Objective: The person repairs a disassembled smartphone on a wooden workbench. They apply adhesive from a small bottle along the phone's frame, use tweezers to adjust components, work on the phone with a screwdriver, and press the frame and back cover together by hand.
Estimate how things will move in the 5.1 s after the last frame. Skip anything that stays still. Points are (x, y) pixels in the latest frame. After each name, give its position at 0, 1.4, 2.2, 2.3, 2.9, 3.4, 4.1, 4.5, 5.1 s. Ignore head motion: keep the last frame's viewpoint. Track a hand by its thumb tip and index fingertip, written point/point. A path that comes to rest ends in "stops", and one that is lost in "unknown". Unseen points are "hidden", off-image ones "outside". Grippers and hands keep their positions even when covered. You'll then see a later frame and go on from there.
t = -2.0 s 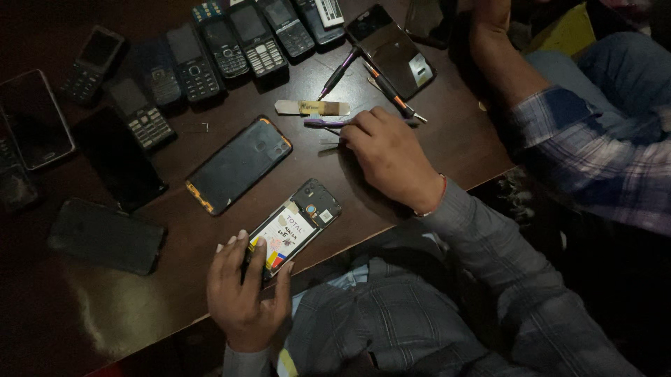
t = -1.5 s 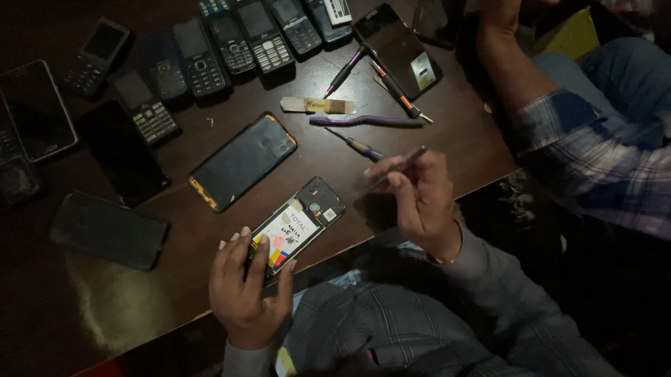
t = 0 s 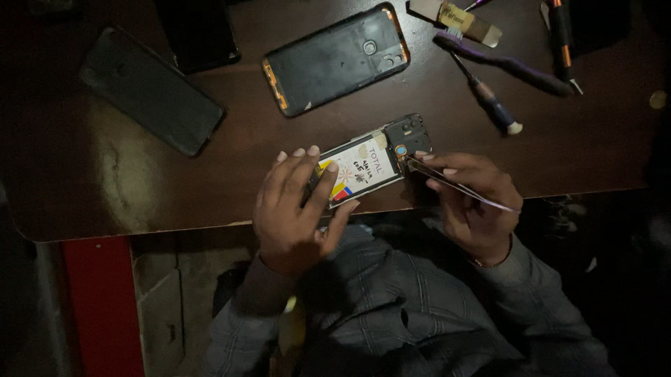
metal tweezers: (461, 187) (474, 166) (512, 169) (499, 160) (484, 141) (470, 133) (459, 129) (519, 133) (523, 149)
small round fingerprint sensor: (401, 150) (401, 150) (401, 150) (401, 150) (401, 150) (401, 150) (401, 150) (399, 144) (382, 129)
left hand: (352, 202)/(333, 166) (356, 202)/(337, 167) (356, 202)/(337, 167) (356, 202)/(336, 167) (357, 201)/(338, 167) (356, 201)/(337, 166) (356, 202)/(337, 167) (364, 206)/(333, 168) (397, 232)/(365, 197)
right hand: (433, 179)/(448, 172) (449, 167)/(461, 153) (475, 164)/(479, 157) (471, 162)/(478, 152) (453, 165)/(473, 136) (453, 140)/(472, 129) (452, 138)/(465, 118) (494, 144)/(504, 134) (491, 156)/(493, 151)

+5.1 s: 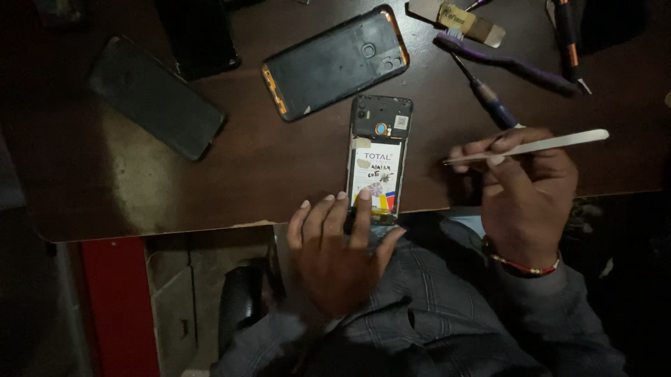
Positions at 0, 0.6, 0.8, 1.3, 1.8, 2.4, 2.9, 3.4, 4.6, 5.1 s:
metal tweezers: (526, 148) (449, 185) (432, 187) (429, 180) (430, 181) (421, 186) (423, 186) (429, 182) (445, 123) (445, 123)
left hand: (400, 232)/(366, 197) (366, 182)/(364, 142) (367, 181)/(365, 136) (371, 184)/(367, 141) (373, 182)/(368, 140) (373, 182)/(369, 139) (372, 182)/(368, 141) (373, 182)/(368, 142) (371, 178)/(370, 137) (371, 175)/(371, 126)
right hand: (494, 155)/(496, 149) (430, 174)/(434, 166) (415, 177)/(421, 168) (411, 171)/(418, 161) (411, 173)/(416, 160) (407, 171)/(411, 164) (407, 171)/(410, 164) (410, 167)/(416, 161) (436, 144)/(426, 127) (397, 134)/(391, 120)

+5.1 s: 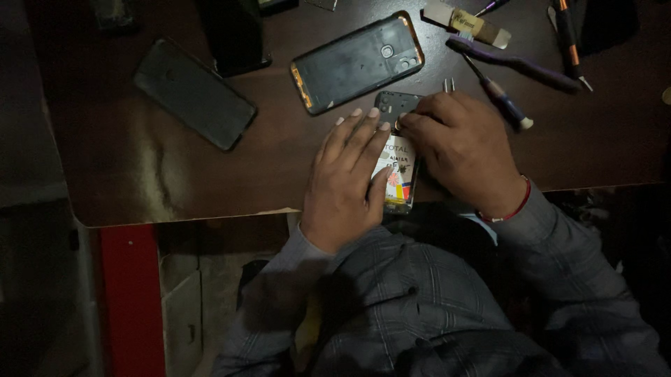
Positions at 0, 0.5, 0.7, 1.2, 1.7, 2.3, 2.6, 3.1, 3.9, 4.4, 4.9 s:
blue screwdriver with white cap: (498, 94) (498, 94) (498, 94) (498, 94) (498, 94) (498, 94) (498, 94) (498, 94) (539, 134) (482, 138) (477, 139)
small round fingerprint sensor: (398, 125) (378, 105) (369, 96) (344, 72) stops
left hand: (386, 171)/(386, 124) (382, 169)/(376, 128) (378, 168)/(373, 137) (415, 192)/(374, 146) (414, 201)/(362, 142) (366, 199)/(360, 138) (361, 197)/(366, 141) (368, 193)/(376, 141) (369, 191)/(384, 145) stops
right hand: (410, 133)/(405, 120) (398, 114)/(404, 105) (359, 78)/(362, 69) (479, 111)/(483, 97) (449, 154)/(466, 143) (463, 149)/(475, 146) (462, 155)/(473, 147) (511, 134)/(528, 122) (543, 148)/(569, 130) (478, 156)/(527, 128) (473, 155)/(516, 122)

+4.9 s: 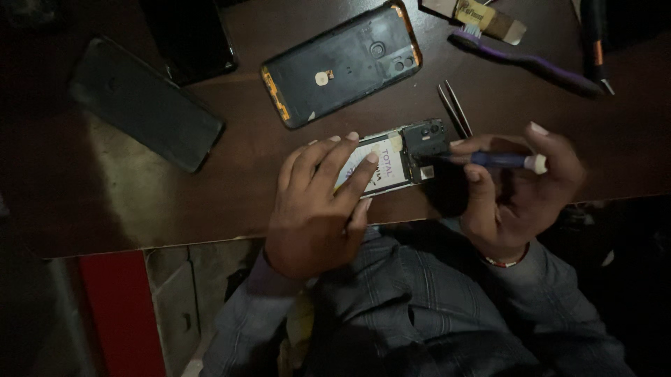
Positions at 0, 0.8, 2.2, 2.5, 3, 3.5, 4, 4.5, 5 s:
opened smartphone with white battery: (386, 163) (381, 157) stops
blue screwdriver with white cap: (483, 159) (442, 137) (430, 154) (430, 160) (430, 157) (431, 154) (431, 151) (430, 146) (436, 148)
right hand: (474, 163)/(528, 132) (424, 149)/(427, 105) (424, 146)/(426, 134) (427, 149)/(424, 138) (423, 141)/(417, 142) (425, 146)/(427, 133) (432, 140)/(430, 128) (440, 145)/(429, 127) (429, 144)/(434, 128)

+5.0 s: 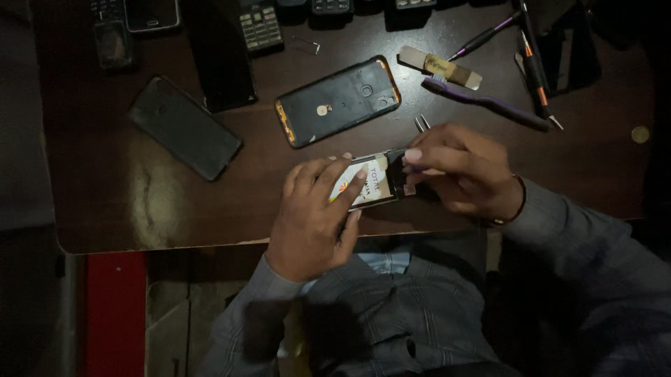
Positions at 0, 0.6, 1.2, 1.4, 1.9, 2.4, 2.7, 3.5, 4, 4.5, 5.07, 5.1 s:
blue screwdriver with white cap: (409, 165) (404, 164) (407, 163) (412, 161) (411, 161) (411, 166) (410, 167) (412, 166) (411, 169) (475, 104) (479, 164) (475, 165)
right hand: (410, 171)/(408, 152) (415, 171)/(409, 153) (414, 176)/(410, 151) (412, 174)/(412, 150) (410, 175)/(410, 151) (415, 177)/(413, 157) (415, 176)/(413, 158) (414, 169)/(413, 151) (417, 170)/(413, 155) (467, 121)/(510, 64) (468, 168)/(531, 150) (466, 169)/(528, 151)

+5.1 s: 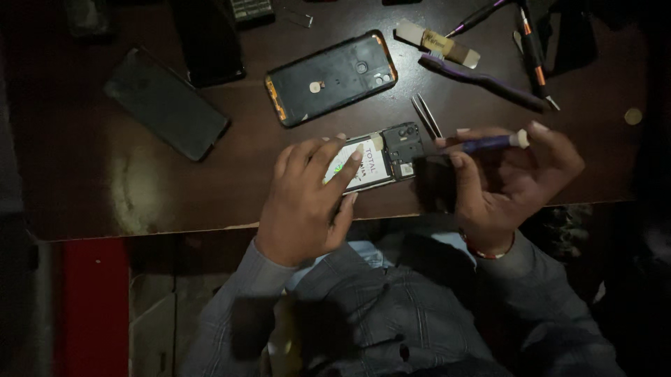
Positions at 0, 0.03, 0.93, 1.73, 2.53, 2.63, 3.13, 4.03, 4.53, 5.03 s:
opened smartphone with white battery: (368, 161) (368, 162) (369, 164) (367, 167) (371, 169) (370, 168) (369, 166) (392, 220) (413, 251) (424, 264)
blue screwdriver with white cap: (476, 146) (472, 146) (462, 152) (437, 167) (459, 173) (507, 155) (539, 142) (480, 176) (498, 193) (508, 194)
left hand: (350, 197)/(360, 152) (350, 197)/(361, 153) (351, 200)/(358, 154) (350, 205)/(357, 159) (354, 212)/(358, 164) (361, 213)/(356, 155) (367, 207)/(330, 148) (381, 241)/(363, 224) (392, 278)/(374, 259) (403, 292)/(392, 270)
right hand: (464, 150)/(530, 128) (462, 152)/(527, 130) (447, 158)/(504, 137) (432, 175)/(460, 158) (461, 171)/(493, 161) (492, 157)/(563, 153) (521, 155)/(610, 153) (459, 193)/(441, 168) (478, 215)/(454, 194) (484, 215)/(463, 192)

